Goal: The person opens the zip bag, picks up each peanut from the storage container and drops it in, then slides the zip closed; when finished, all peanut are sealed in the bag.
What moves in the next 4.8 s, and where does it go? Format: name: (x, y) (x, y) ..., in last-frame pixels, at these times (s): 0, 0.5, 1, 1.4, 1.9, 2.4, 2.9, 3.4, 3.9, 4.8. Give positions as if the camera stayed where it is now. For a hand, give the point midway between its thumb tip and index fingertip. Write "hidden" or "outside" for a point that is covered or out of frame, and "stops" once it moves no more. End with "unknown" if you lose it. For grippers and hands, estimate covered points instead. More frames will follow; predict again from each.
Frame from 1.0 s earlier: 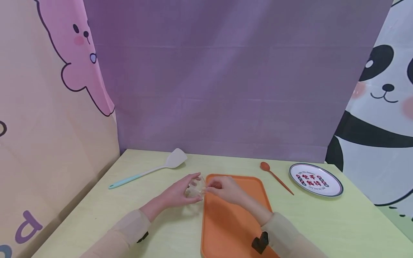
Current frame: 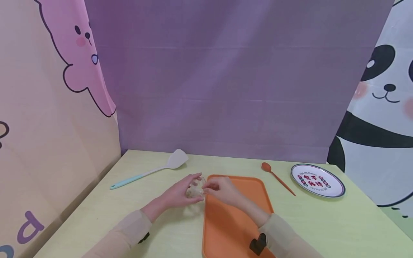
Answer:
clear plastic zip bag: (196, 188) (197, 189) (196, 192) (188, 195) (200, 182) (226, 183) (228, 186) stops
left hand: (211, 183) (211, 186) (207, 178) (199, 176) (200, 163) (222, 167) (227, 171) (230, 173) (231, 173) (229, 169)
right hand: (212, 187) (212, 194) (213, 195) (210, 186) (221, 166) (244, 167) (247, 170) (235, 166) (233, 173) (241, 173)

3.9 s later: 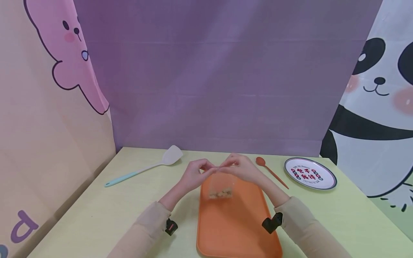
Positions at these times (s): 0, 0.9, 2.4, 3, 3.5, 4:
clear plastic zip bag: (221, 184) (221, 183) (210, 177) (178, 192) (183, 191) hidden
left hand: (224, 169) (223, 165) (204, 162) (181, 169) (184, 169) unknown
right hand: (226, 169) (235, 169) (228, 163) (200, 174) (204, 171) unknown

